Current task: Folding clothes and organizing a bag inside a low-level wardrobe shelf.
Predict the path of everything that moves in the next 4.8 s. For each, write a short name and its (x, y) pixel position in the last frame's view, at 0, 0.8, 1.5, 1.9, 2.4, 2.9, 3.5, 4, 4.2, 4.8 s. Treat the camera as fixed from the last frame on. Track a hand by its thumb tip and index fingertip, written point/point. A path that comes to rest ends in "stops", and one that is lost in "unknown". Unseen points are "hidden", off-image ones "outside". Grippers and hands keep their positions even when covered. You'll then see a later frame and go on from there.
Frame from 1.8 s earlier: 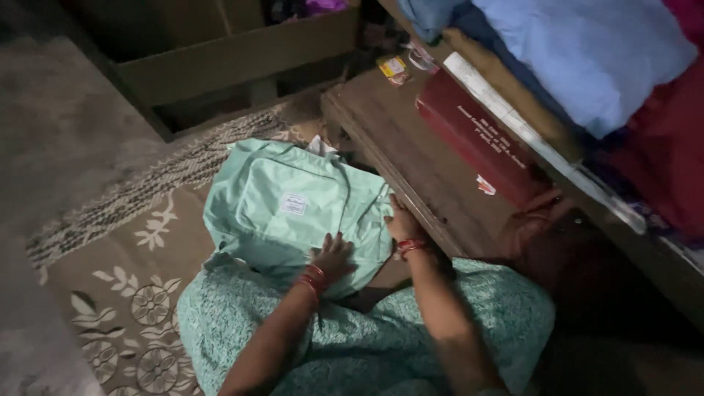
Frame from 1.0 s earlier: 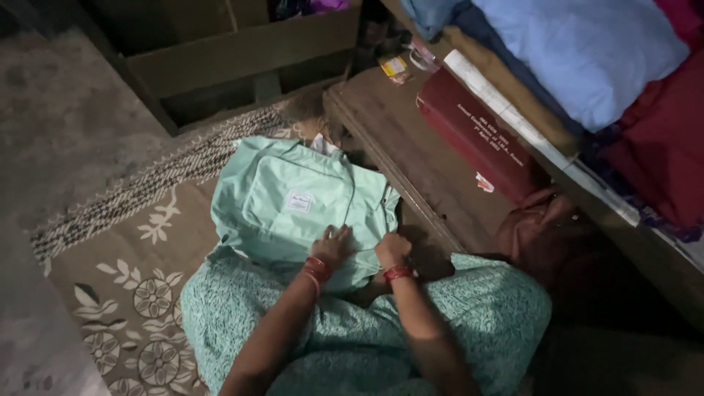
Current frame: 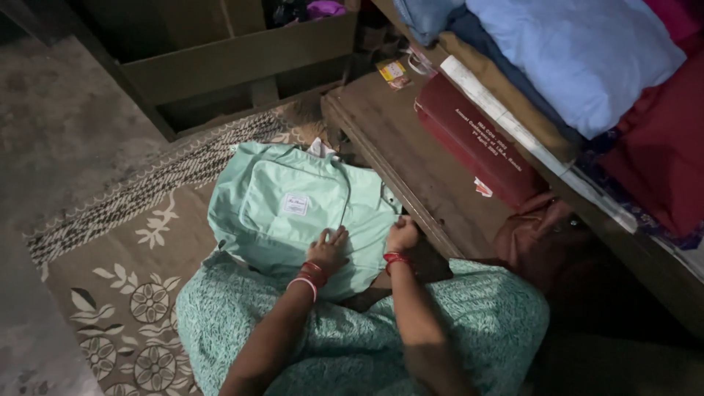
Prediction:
left hand: (346, 263)/(346, 231) (347, 266)/(348, 234) (348, 269)/(352, 235) (360, 279)/(376, 260) (335, 229)/(335, 214) (251, 198)/(232, 182) (231, 178)/(224, 188) (234, 193)/(216, 190) (239, 195)/(221, 201) (276, 217)/(277, 192)
right hand: (397, 220)/(398, 217) (402, 207)/(403, 204) (405, 197)/(397, 196) (383, 200)/(393, 192) (353, 217)/(360, 195) (332, 237)/(337, 213) (392, 220)/(408, 205) (369, 224)/(372, 200) (328, 254)/(321, 232) (309, 241)/(314, 213)

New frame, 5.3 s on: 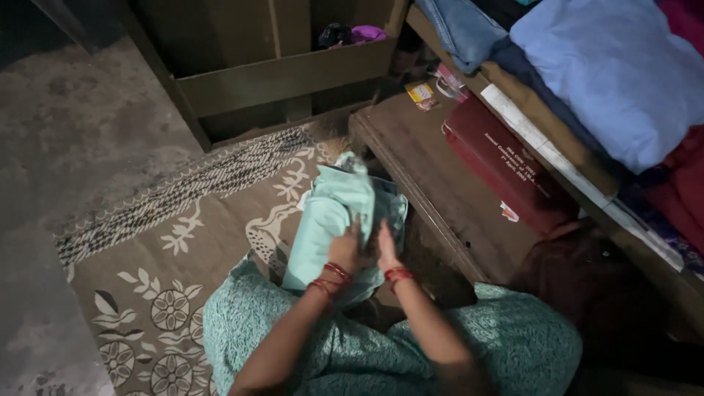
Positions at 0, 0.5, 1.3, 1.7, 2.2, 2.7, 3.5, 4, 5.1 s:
mint green fabric bag: (343, 229) (352, 227) (348, 226) (348, 223) (349, 229) (348, 231) (361, 223) (362, 223) (367, 251)
left hand: (369, 250)/(356, 214) (367, 266)/(377, 246) (361, 254)/(351, 224) (362, 253)/(350, 221) (323, 225)/(309, 226) (326, 234)/(328, 228) (318, 263)/(324, 242) (336, 255)/(326, 231) (348, 267)/(354, 249)
right hand: (383, 222)/(367, 226) (389, 235)/(402, 221) (348, 226)/(345, 206) (355, 233)/(369, 209) (363, 250)/(387, 235) (370, 250)/(363, 248) (393, 254)/(401, 216) (407, 242)/(421, 215) (381, 221)/(380, 180)

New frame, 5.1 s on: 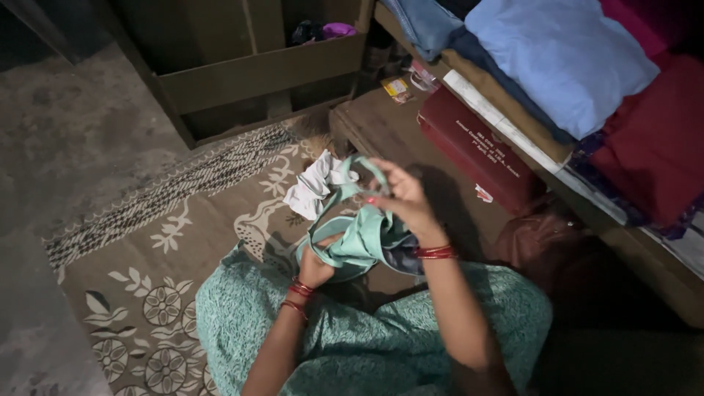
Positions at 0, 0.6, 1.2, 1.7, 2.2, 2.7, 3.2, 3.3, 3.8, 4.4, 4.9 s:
mint green fabric bag: (357, 236) (362, 239) (365, 229) (367, 241) (361, 249) (358, 251) (356, 249) (357, 248) (368, 240) (385, 233) (388, 224)
left hand: (341, 254)/(346, 236) (344, 260)/(348, 240) (323, 248)/(319, 226) (327, 252)/(328, 237) (337, 256)/(329, 223) (321, 250)/(323, 239) (309, 225)/(316, 214) (311, 223)/(314, 210) (317, 231)/(315, 215) (361, 270)/(351, 248) (375, 283)/(364, 249)
right hand: (369, 205)/(366, 167) (361, 206)/(360, 184) (402, 221)/(404, 208) (390, 228)/(370, 222) (359, 233)/(354, 223) (350, 237)/(350, 222) (429, 202)/(439, 166) (420, 237)/(418, 200) (427, 204)/(419, 205) (445, 204)/(444, 201) (372, 271)/(365, 247)

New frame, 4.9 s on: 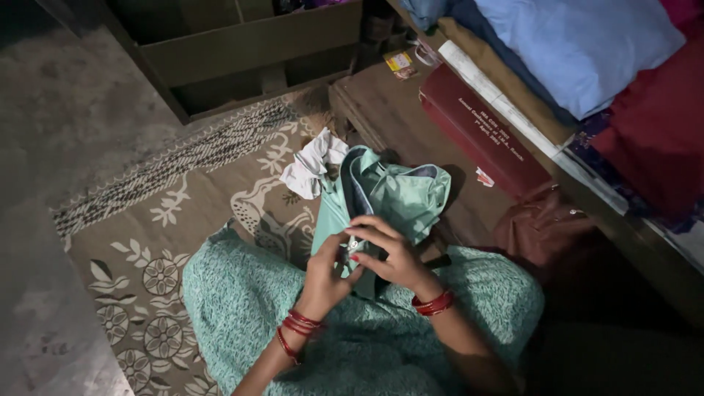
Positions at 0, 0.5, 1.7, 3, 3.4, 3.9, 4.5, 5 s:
mint green fabric bag: (374, 209) (374, 211) (370, 221) (338, 231) (340, 235) stops
left hand: (361, 269)/(350, 234) (358, 264)/(344, 237) (324, 300)/(322, 294) (324, 235)/(324, 217) (318, 234)/(323, 219) (314, 231)/(314, 212) (325, 228)/(322, 218) (322, 227)/(321, 215)
right hand: (355, 257)/(348, 232) (359, 258)/(356, 248) (354, 225)/(355, 223) (341, 224)/(341, 218) (353, 225)/(350, 211) (406, 243)/(408, 241) (350, 221)/(352, 216) (377, 220)/(380, 219)

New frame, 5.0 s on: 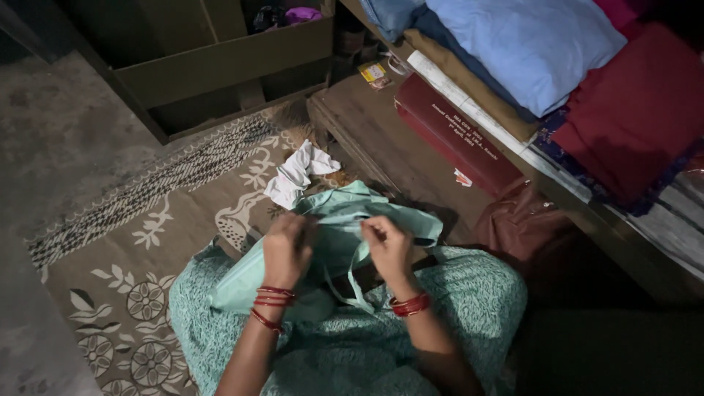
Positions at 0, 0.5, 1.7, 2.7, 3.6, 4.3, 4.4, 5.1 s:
mint green fabric bag: (330, 246) (324, 239) (313, 232) (313, 226) (333, 219) (355, 235) (354, 232) (369, 243)
left hand: (310, 235)/(309, 223) (286, 226)/(280, 212) (264, 201)/(255, 193) (294, 206)/(278, 210) (350, 252)/(353, 223) (265, 236)/(273, 230) (256, 231)/(267, 228) (295, 225)/(304, 220)
right hand: (364, 225)/(367, 224) (437, 219)/(440, 218) (399, 200)/(404, 193) (367, 213)/(372, 217) (359, 213)/(363, 220) (394, 223)/(394, 224) (413, 228)/(409, 228) (441, 238)/(435, 225)

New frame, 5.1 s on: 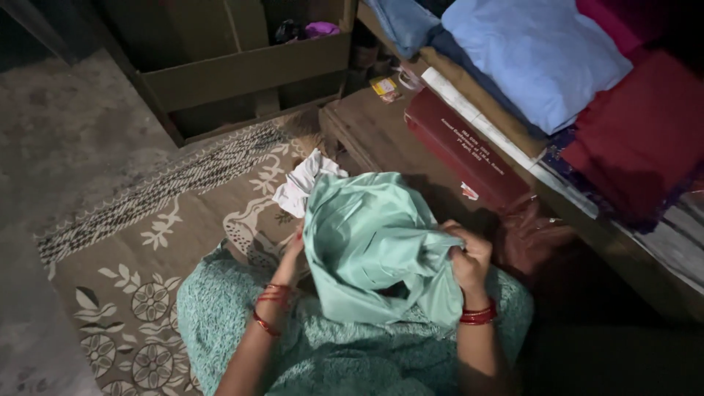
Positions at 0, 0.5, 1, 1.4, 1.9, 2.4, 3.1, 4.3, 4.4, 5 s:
mint green fabric bag: (376, 249) (383, 257) (384, 266) (377, 246) (391, 184) (403, 179) (405, 180) (428, 138) (428, 139) (414, 116)
left hand: (303, 228)/(311, 223) (334, 238)/(350, 235) (351, 286)/(357, 253) (334, 259)/(334, 245) (369, 214)/(371, 201) (390, 224)/(386, 212) (370, 205)/(377, 202) (395, 138)/(403, 136) (407, 127)/(411, 125) (441, 107)/(440, 107)
right hand: (449, 246)/(443, 234) (431, 204)/(425, 198) (412, 187)/(403, 185) (460, 177)/(437, 173) (435, 208)/(442, 183) (401, 223)/(413, 187) (451, 203)/(475, 197) (491, 174)/(487, 169) (516, 164)/(518, 159) (511, 168)/(527, 160)

